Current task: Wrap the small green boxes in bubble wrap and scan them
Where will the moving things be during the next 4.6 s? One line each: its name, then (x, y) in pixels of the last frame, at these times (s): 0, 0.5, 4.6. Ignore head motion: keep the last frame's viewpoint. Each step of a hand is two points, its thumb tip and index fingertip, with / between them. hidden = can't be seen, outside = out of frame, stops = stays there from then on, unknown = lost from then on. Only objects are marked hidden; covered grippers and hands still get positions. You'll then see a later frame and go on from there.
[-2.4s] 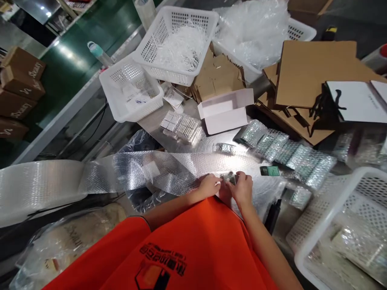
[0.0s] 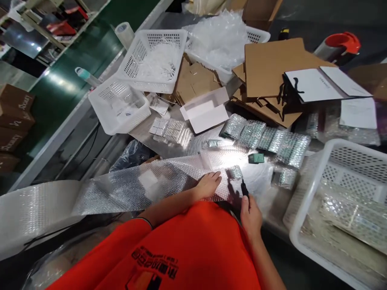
small green box: (234, 172) (234, 172) (226, 179)
black cutter: (245, 191) (225, 179) (283, 203)
left hand: (214, 188)/(221, 179) (214, 188)/(222, 179) (224, 183)/(229, 177)
right hand: (245, 198)/(244, 194) (231, 189)/(230, 183) unknown

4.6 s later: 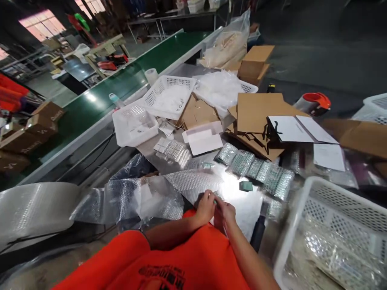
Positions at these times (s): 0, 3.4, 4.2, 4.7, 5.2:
small green box: (215, 201) (218, 208) (215, 206) (219, 217) (218, 204)
yellow handheld scanner: hidden (255, 248) (251, 245) (265, 249) (254, 240)
left hand: (212, 205)/(218, 199) (224, 216)/(219, 209) (221, 210)/(215, 204) (215, 212)/(220, 211) (224, 209)/(227, 207)

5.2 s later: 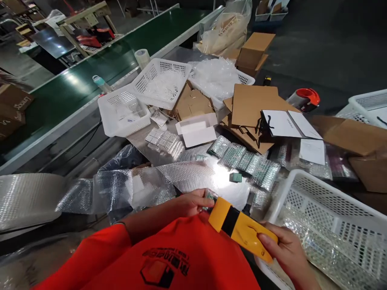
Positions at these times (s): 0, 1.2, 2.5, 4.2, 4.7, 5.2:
small green box: (210, 197) (210, 203) (211, 194) (195, 190) (183, 150) (189, 154)
left hand: (216, 202)/(218, 200) (207, 201)/(216, 203) (224, 201)/(217, 189) (204, 189)/(200, 181) (186, 158)/(182, 148) (189, 154)/(189, 148)
right hand: (258, 232)/(261, 246) (266, 233)/(265, 241) (256, 227)/(274, 250) unknown

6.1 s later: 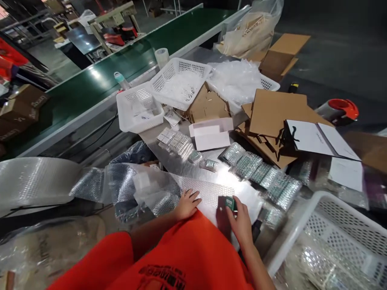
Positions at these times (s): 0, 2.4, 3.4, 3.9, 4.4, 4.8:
small green box: (230, 204) (215, 195) (208, 190) (208, 191) (202, 190) (199, 188)
long bubble wrap strip: (148, 185) (140, 185) (141, 181) (140, 181) (139, 181) (136, 180)
left hand: (195, 209)/(202, 200) (214, 192)/(209, 198) (200, 191)/(203, 194) (208, 190)/(205, 196) (197, 188)/(196, 190) (199, 191)/(196, 196)
right hand: (229, 206)/(232, 197) (208, 205)/(208, 195) (204, 190)/(211, 191) (203, 191)/(211, 192) (201, 192)/(206, 192) (198, 191)/(204, 191)

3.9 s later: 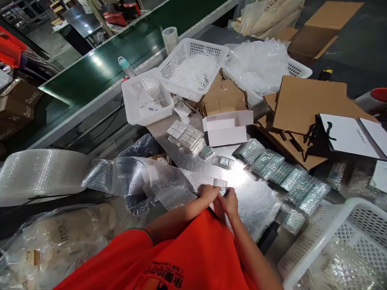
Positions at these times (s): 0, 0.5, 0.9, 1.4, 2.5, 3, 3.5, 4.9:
small green box: (221, 189) (214, 189) (212, 186) (234, 192) (227, 192) stops
long bubble wrap strip: (151, 179) (150, 179) (147, 178) (156, 178) (147, 184) (145, 184) (138, 182) (144, 181)
left hand: (220, 188)/(218, 194) (208, 186)/(208, 188) (211, 189)/(208, 194) (226, 195)/(226, 197) (210, 205)/(215, 203) (207, 196)/(214, 187) stops
right hand: (216, 190)/(224, 190) (214, 191)/(219, 191) (211, 190)/(217, 190) (229, 194)/(237, 193) (241, 206)/(247, 203) (262, 240)/(269, 239) unknown

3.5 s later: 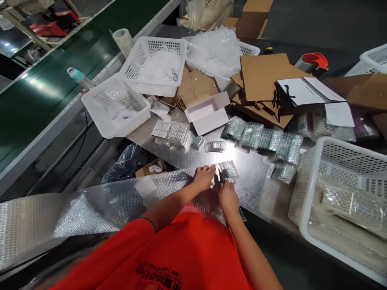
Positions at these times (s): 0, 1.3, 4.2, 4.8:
small green box: (228, 172) (228, 172) (245, 171) (241, 173)
left hand: (212, 183)/(217, 170) (211, 184)/(217, 171) (218, 170)/(217, 173) (206, 168)/(206, 167)

